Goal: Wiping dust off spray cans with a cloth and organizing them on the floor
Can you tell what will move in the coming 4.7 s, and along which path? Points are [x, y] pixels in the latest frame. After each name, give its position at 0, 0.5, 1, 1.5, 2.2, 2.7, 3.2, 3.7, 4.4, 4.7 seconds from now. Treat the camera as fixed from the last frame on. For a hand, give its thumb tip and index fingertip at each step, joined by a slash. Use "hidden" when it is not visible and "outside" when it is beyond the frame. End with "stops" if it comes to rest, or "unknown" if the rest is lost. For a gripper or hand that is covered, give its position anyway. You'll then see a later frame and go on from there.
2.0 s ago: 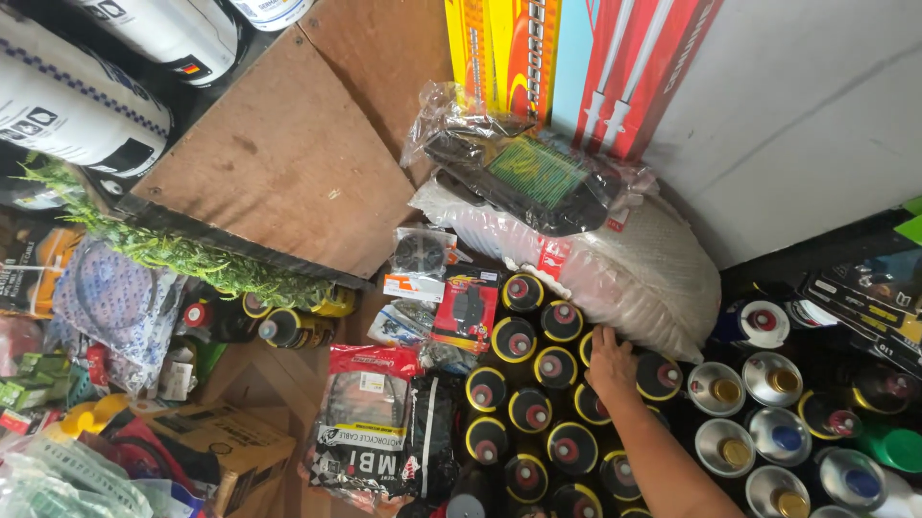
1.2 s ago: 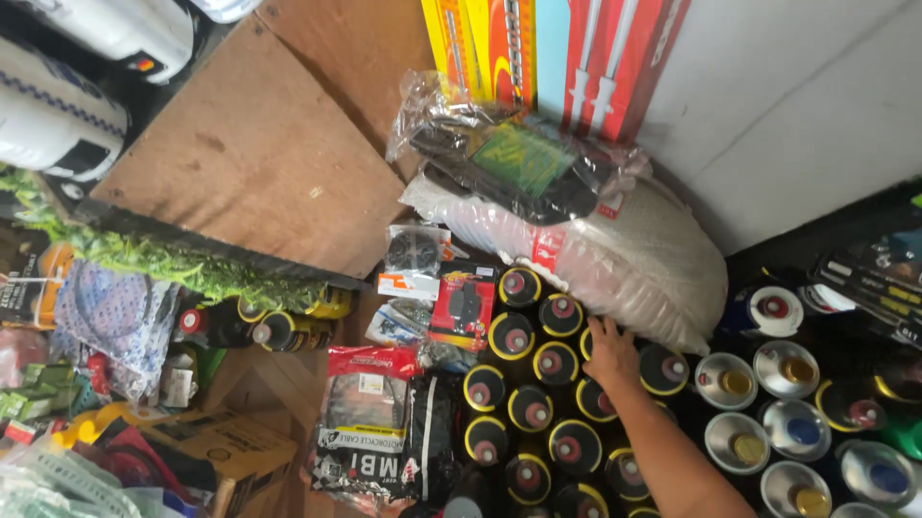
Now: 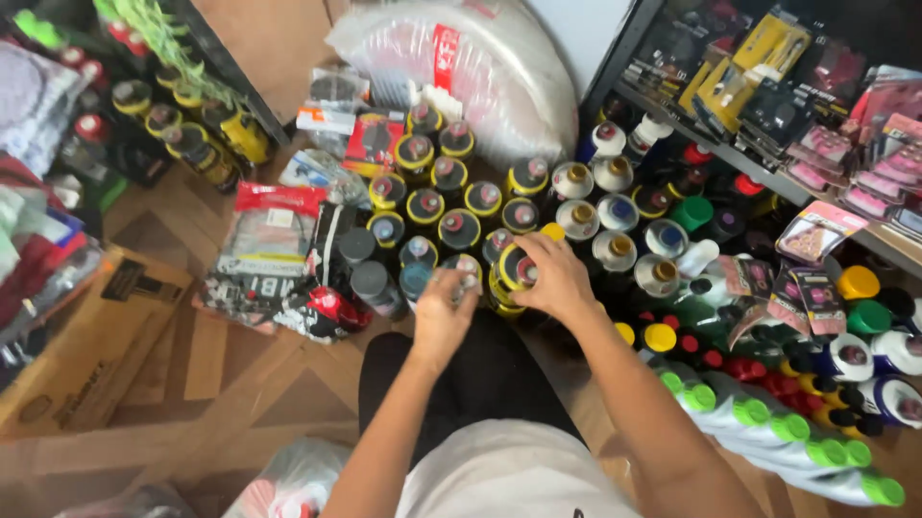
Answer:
white cloth: [464, 283] [539, 256] [508, 264] [498, 274] [489, 285] [482, 294] [476, 267] [488, 329] [463, 346] [452, 311]
yellow and black bottle: [511, 275] [534, 277] [524, 270] [518, 267] [505, 271] [487, 287] [498, 303] [527, 286] [478, 137] [477, 158]
left hand: [476, 292]/[470, 284] [540, 263]/[541, 246] [510, 273]/[509, 262] [503, 285]/[501, 274] [561, 254]/[563, 248] [493, 300]/[486, 299] [469, 274]/[471, 269] [474, 285]/[497, 299] [459, 329]/[473, 325] [442, 304]/[461, 288]
right hand: [512, 301]/[515, 242] [508, 306]/[534, 250] [506, 302]/[528, 236] [503, 298]/[533, 229] [518, 290]/[539, 240] [490, 311]/[494, 256] [493, 342]/[507, 264] [522, 317]/[540, 237] [476, 153]/[496, 106] [476, 177]/[493, 134]

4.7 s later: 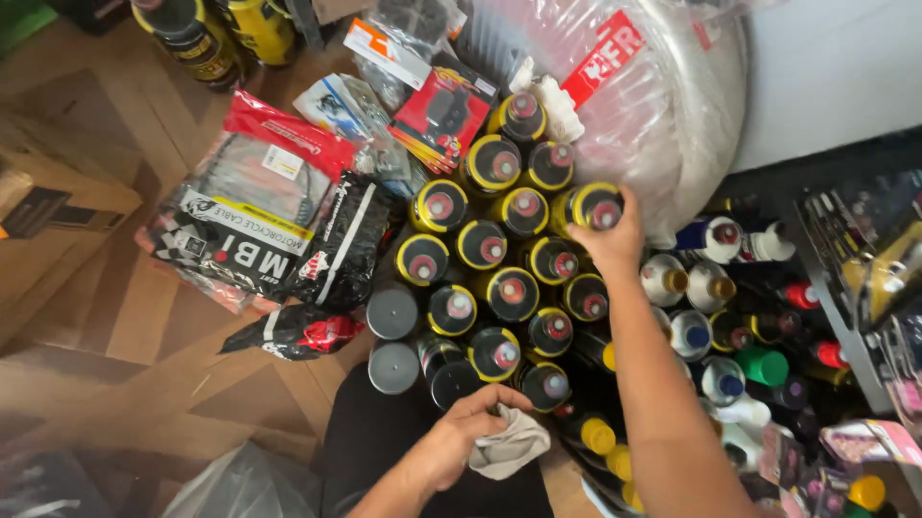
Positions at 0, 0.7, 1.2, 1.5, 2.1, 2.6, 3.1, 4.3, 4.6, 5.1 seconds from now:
white cloth: [507, 443] [509, 421] [456, 431] [483, 434] [631, 405] [612, 407] [591, 443] hidden hidden [617, 386]
yellow and black bottle: [588, 210] [600, 226] stops
yellow and black bottle: [549, 164] [556, 174] [608, 192] [660, 366] [639, 406] [624, 407] [626, 403] [621, 399] [619, 406] [618, 397]
left hand: [499, 430]/[526, 411] [499, 419]/[511, 395] [449, 437]/[462, 397] [475, 436]/[487, 403] [614, 425]/[636, 404] [608, 419]/[619, 409] [608, 422]/[604, 418] [623, 457]/[631, 450] [608, 410]/[621, 398] [601, 413]/[619, 386]
right hand: [575, 230]/[622, 191] [568, 197]/[557, 147] [624, 243]/[653, 166] [642, 409]/[691, 330] [591, 421]/[661, 369] [585, 424]/[645, 376] [586, 421]/[649, 374] [581, 415]/[641, 366] [574, 414]/[637, 375] [576, 408]/[633, 374]

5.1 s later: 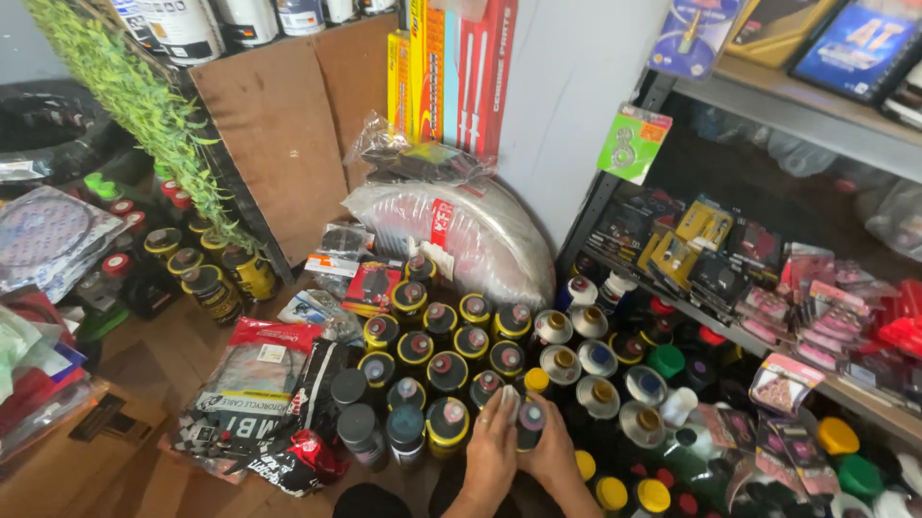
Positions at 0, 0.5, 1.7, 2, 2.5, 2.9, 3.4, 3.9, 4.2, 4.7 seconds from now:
white cloth: [511, 401] hidden outside outside outside [403, 510] [415, 388] [415, 443] [391, 416] [425, 445]
yellow and black bottle: [527, 422] [494, 446] [475, 468] [502, 398] [458, 287] [448, 298] stops
yellow and black bottle: [421, 269] [421, 269] [421, 269] [421, 269] [421, 269] [421, 269] [421, 269] [401, 282] [433, 279] [501, 404]
left hand: [512, 431]/[512, 400] [460, 416]/[483, 421] outside outside outside unknown
right hand: [505, 449]/[529, 398] [487, 478]/[501, 405] [476, 496]/[474, 422] [494, 417]/[506, 355] [445, 300]/[465, 262] [428, 311]/[449, 272] [423, 291]/[404, 274] [421, 293]/[402, 270] [459, 300]/[446, 264] [523, 445]/[505, 390]

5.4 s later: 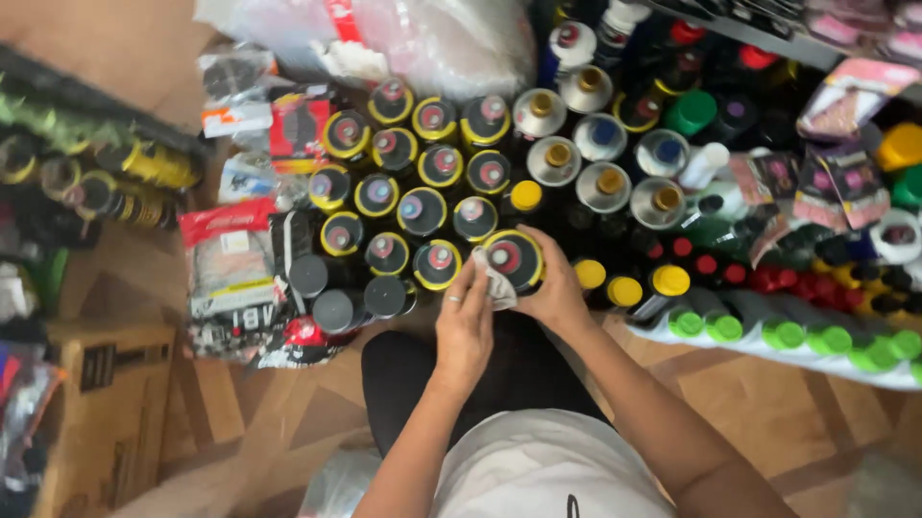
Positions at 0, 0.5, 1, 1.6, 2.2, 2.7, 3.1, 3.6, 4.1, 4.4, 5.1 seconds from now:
white cloth: [494, 283] [484, 278] [483, 284] [491, 278] [475, 258] [466, 248] [488, 232] [467, 254] [455, 274] [426, 293] [393, 267]
yellow and black bottle: [511, 260] [504, 266] [490, 286] [513, 250] [526, 219] [524, 222] [533, 243] [526, 255] [535, 255] [532, 251] [527, 228]
left hand: [488, 299]/[487, 271] [484, 290]/[481, 261] [483, 271]/[480, 267] [501, 291]/[497, 292] [488, 274]/[476, 269] [480, 258]/[468, 249] [497, 242]/[488, 230] [477, 263]/[469, 256] [451, 266]/[457, 264] [415, 286]/[439, 278] [401, 269]/[418, 277]
right hand: [495, 304]/[522, 228] [494, 308]/[512, 233] [480, 323]/[486, 251] [508, 296]/[511, 226] [495, 287]/[500, 204] [490, 293]/[490, 214] [499, 307]/[496, 234] [495, 315]/[484, 248] [505, 331]/[509, 243] [493, 330]/[505, 235] [477, 296]/[454, 200]

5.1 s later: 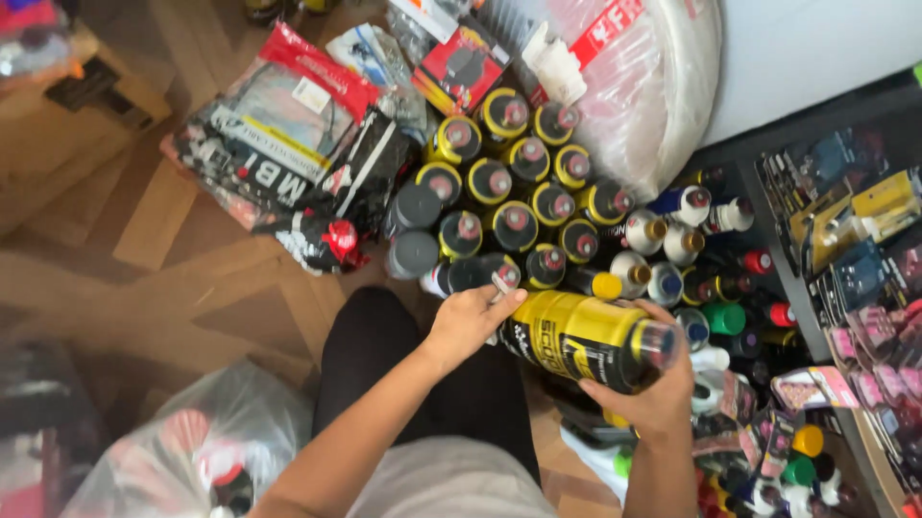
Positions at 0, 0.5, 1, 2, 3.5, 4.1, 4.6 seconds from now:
white cloth: [501, 286] [502, 267] [490, 270] [406, 271] [476, 456] [481, 469] hidden
yellow and black bottle: [583, 340] [574, 61] [524, 64] [542, 97] stops
spray can with dark teal cap: [454, 278] [454, 278] [454, 278] [454, 278] [448, 393] [534, 425] [521, 480]
left hand: [517, 298]/[506, 310] [491, 276]/[498, 254] [481, 273]/[487, 258] [404, 280]/[403, 271] [483, 481]/[482, 459] [510, 511]/[504, 425] [459, 441]/[470, 440]
right hand: [586, 385]/[643, 304] [557, 90]/[616, 36] [506, 83]/[551, 39] [482, 321]/[494, 297] [448, 462]/[483, 395] [498, 498]/[525, 434] outside/[499, 456]

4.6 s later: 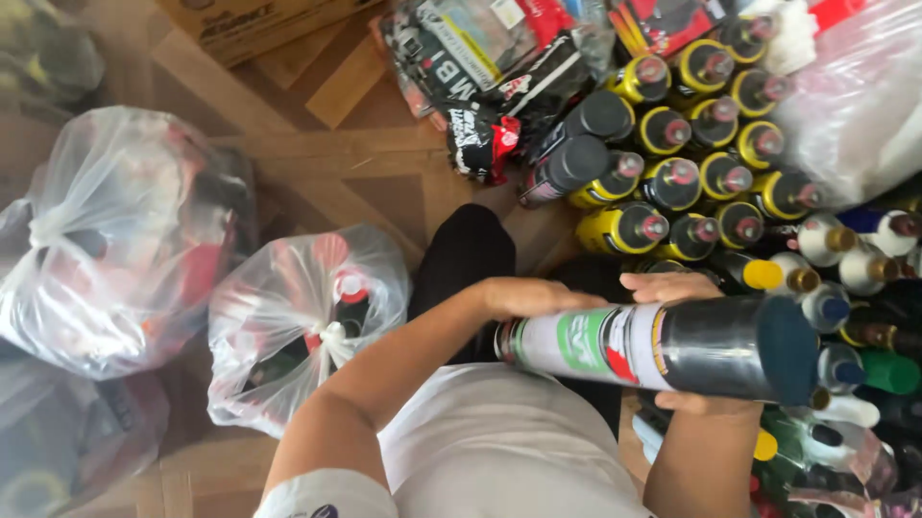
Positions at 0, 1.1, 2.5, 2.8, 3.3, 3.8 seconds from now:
white cloth: hidden [589, 228] [574, 254] [643, 281] [678, 332] [655, 310]
spray can with dark teal cap: [655, 347] [621, 245] hidden hidden [604, 244] [604, 244]
spray can with gray cap: [566, 170] [566, 170] [565, 233] [645, 292] [678, 275] [696, 280]
left hand: [600, 298]/[601, 317] [606, 191]/[608, 167] [563, 252]/[582, 230] [624, 286]/[667, 236] [674, 333]/[705, 289] [651, 326]/[684, 280]
right hand: [638, 404]/[653, 294] [579, 263]/[634, 236] [643, 505]/outside [604, 328]/[666, 237] [612, 336]/[634, 278] [652, 337]/[678, 280]

